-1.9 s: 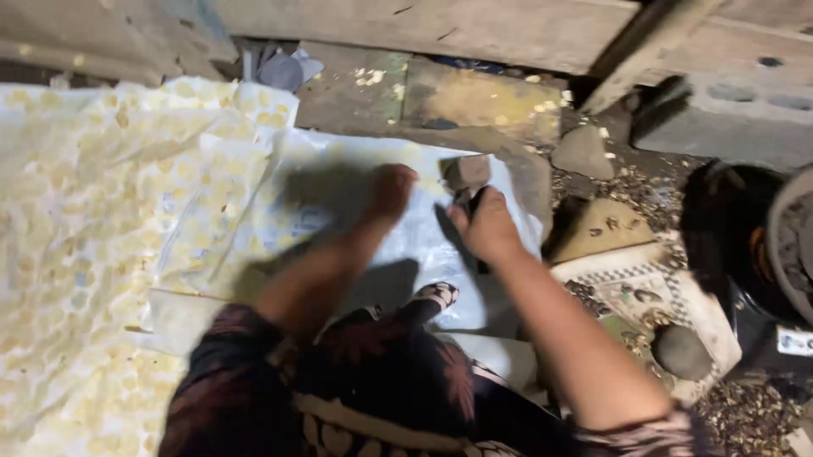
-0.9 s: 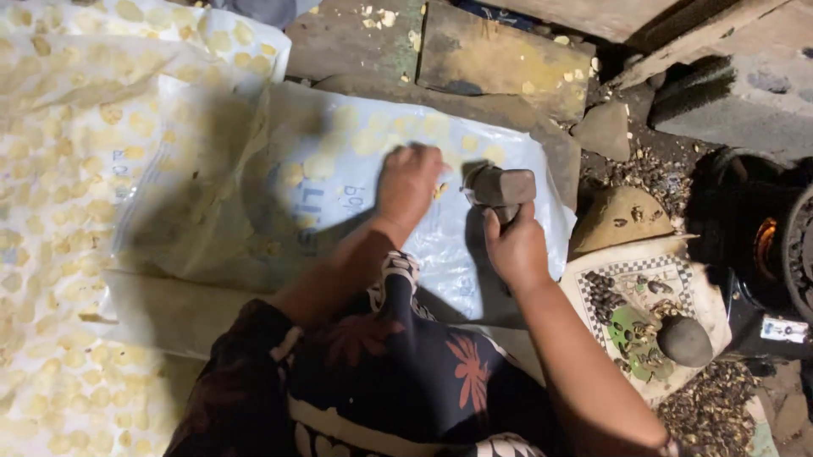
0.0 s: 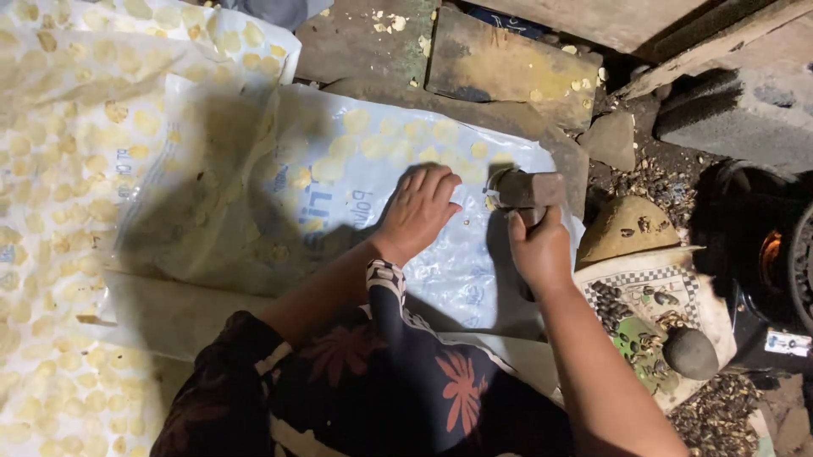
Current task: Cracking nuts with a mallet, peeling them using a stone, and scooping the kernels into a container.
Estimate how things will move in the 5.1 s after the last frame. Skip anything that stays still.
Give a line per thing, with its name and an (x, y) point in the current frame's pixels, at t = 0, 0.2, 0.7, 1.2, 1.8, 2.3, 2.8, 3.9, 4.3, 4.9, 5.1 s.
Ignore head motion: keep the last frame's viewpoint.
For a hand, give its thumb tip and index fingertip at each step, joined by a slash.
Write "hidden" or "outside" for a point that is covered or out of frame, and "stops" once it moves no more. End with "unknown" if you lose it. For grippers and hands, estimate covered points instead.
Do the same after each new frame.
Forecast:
wooden-handled metal mallet: (527, 201) (527, 201) (533, 194) (593, 200) (474, 205) (457, 197) (559, 130) (397, 187) (386, 179) (384, 128) (365, 173)
left hand: (457, 207)/(460, 183) (453, 200)/(460, 173) (437, 190)/(439, 183) (448, 194)/(445, 190) (423, 191)/(419, 186) (410, 198)/(410, 183) (425, 179)/(412, 179) (355, 201)/(347, 189) (344, 200)/(336, 185) (365, 182)/(373, 146) (325, 213)/(314, 191)
right hand: (513, 217)/(538, 215) (510, 219)/(538, 216) (508, 212)/(537, 215) (551, 209)/(553, 243) (478, 216)/(500, 218) (456, 216)/(484, 214) (538, 155)/(516, 210) (412, 213)/(441, 197) (409, 191)/(436, 187) (416, 157)/(417, 158) (389, 195)/(410, 182)

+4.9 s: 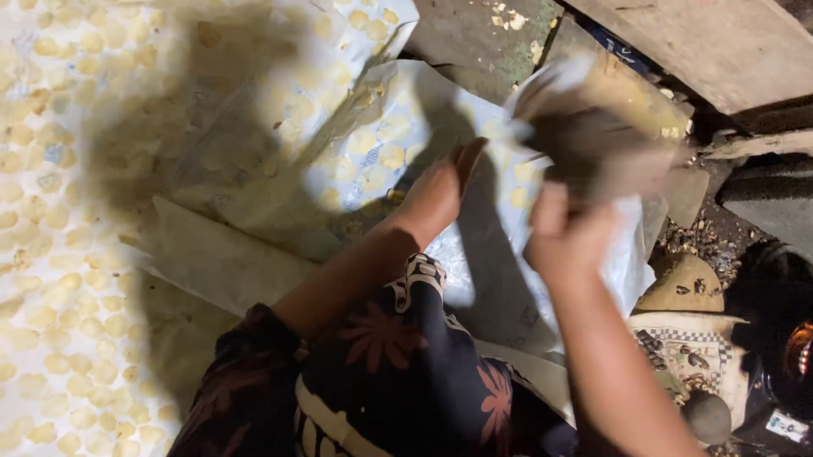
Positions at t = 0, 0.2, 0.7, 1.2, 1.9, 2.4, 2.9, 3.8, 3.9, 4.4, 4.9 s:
wooden-handled metal mallet: (591, 152) (486, 175) (627, 119) (490, 171) (475, 197) (445, 187) (446, 199) (426, 160) (418, 190) (520, 289) (583, 218)
left hand: (460, 179)/(483, 146) (416, 201)/(413, 177) (448, 162)/(449, 148) (421, 179)/(421, 175) (401, 204)/(400, 197) (389, 185)/(390, 173) (380, 183)/(380, 168) (337, 178)/(341, 153) (343, 182)/(344, 152) (463, 215)/(467, 177) (486, 229)/(481, 182)
right hand: (558, 178)/(555, 177) (480, 199)/(504, 191) (533, 191)/(544, 200) (472, 191)/(489, 196) (464, 222)/(489, 215) (443, 213)/(472, 201) (443, 219)/(467, 212) (412, 198)/(443, 189) (414, 204)/(439, 203) (513, 306)/(529, 316) (579, 242)/(598, 244)

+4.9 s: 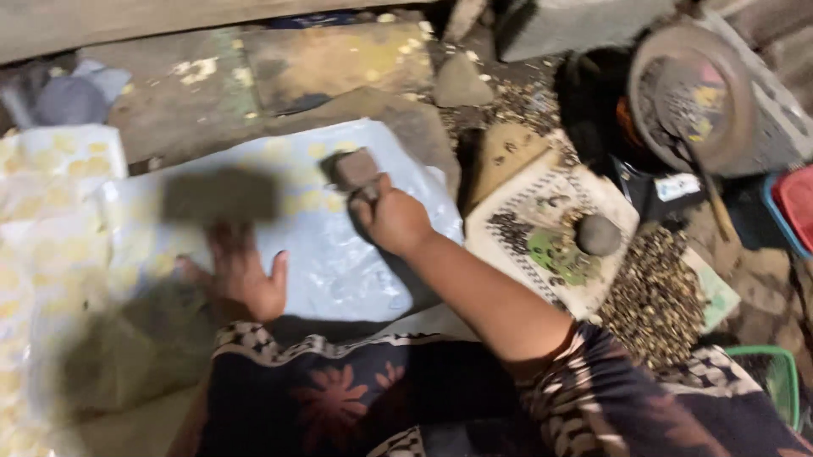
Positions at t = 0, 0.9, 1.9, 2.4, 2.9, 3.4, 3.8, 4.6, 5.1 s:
wooden-handled metal mallet: (360, 178) (350, 194) stops
perforated metal ladle: (692, 150) (804, 129) (705, 171) (797, 128) (769, 138) (798, 140) (707, 166) stops
left hand: (289, 249)/(250, 220) (283, 349)/(290, 302) unknown
right hand: (366, 200)/(390, 186) (762, 222)/(793, 184) (724, 210)/(715, 201) (764, 219)/(781, 190) (752, 223)/(766, 199) (751, 218)/(768, 188) (716, 203)/(696, 209) (687, 234)/(685, 241) (562, 277)/(564, 259)

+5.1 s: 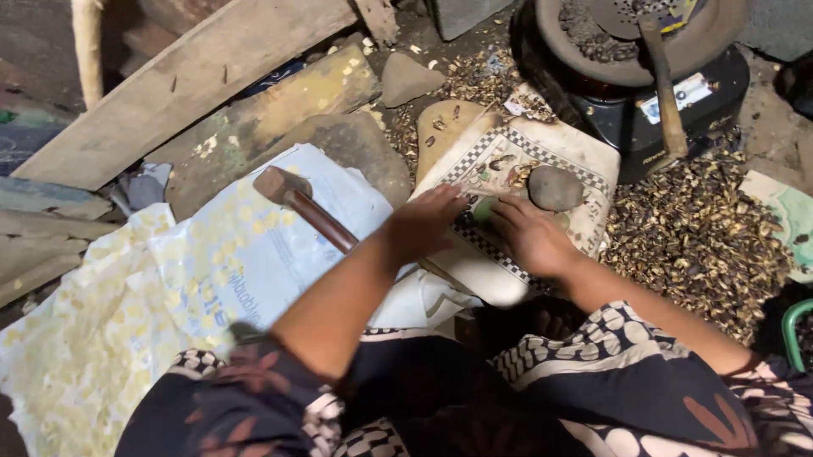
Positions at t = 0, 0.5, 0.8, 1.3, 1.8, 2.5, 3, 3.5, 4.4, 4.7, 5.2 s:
round grey stone: (555, 188) (545, 181) (559, 187) (544, 199) (520, 203) (529, 206) (516, 193) (514, 191) (521, 198) (485, 196) (494, 205)
left hand: (449, 245)/(463, 199) (477, 220)/(480, 202) (506, 222)/(511, 208) (492, 229)/(484, 196) (476, 207)/(478, 192) (504, 209)/(497, 205) (482, 210)/(482, 195) (491, 212)/(487, 198) (495, 208)/(493, 198) (474, 205)/(473, 189) (481, 203)/(481, 194)
right hand: (501, 240)/(499, 221) (542, 207)/(543, 164) (549, 182)/(555, 167) (538, 211)/(554, 184) (508, 215)/(524, 189) (522, 227)/(527, 194) (508, 209)/(517, 179) (507, 214)/(514, 183) (517, 215)/(527, 186) (488, 213)/(493, 185) (495, 218)/(498, 186)

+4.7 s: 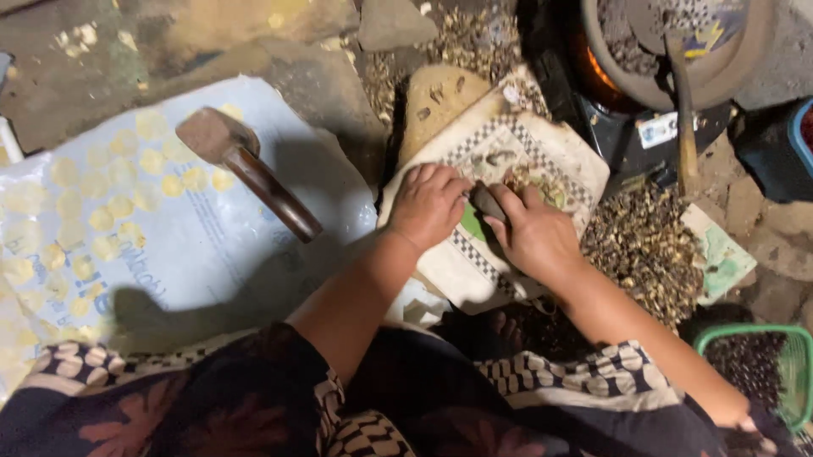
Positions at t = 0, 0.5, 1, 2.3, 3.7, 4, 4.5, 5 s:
round grey stone: (489, 202) (499, 215) (505, 195) (493, 207) (482, 180) (498, 183) (484, 180) (460, 180)
left hand: (467, 205)/(470, 187) (474, 203)/(475, 193) (460, 197)/(469, 185) (467, 197)/(468, 186) (452, 194)/(459, 179) (469, 195)/(467, 185) (448, 194)/(447, 180) (447, 196)/(445, 175)
right hand: (490, 223)/(499, 190) (498, 231)/(505, 194) (498, 209)/(514, 178) (492, 231)/(495, 197) (480, 207)/(492, 178) (498, 218)/(508, 188) (482, 201)/(494, 172) (472, 197)/(481, 160)

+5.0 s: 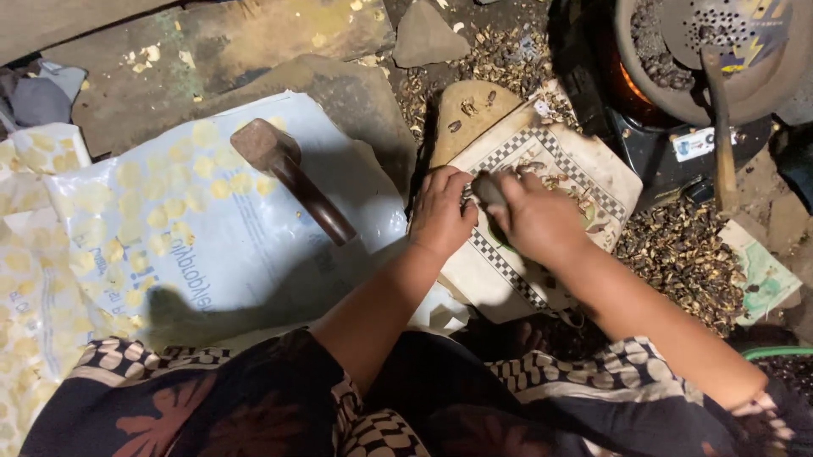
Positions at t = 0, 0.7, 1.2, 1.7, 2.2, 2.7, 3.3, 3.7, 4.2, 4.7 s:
round grey stone: (489, 190) (511, 179) (495, 178) (573, 187) stops
left hand: (474, 206)/(473, 186) (481, 201)/(479, 185) (478, 209)/(479, 185) (486, 203)/(483, 194) (498, 190)/(488, 195) (511, 213)/(509, 212) (502, 239)/(508, 239) (532, 241)/(535, 227) (536, 247)/(537, 236) (502, 171)/(512, 184)
right hand: (501, 207)/(510, 171) (508, 209)/(520, 176) (499, 210)/(508, 181) (554, 233)/(557, 202) (529, 256)/(536, 245) (556, 256)/(552, 247) (562, 255)/(566, 249) (565, 249)/(563, 253) (562, 259)/(559, 263) (543, 275)/(546, 261)

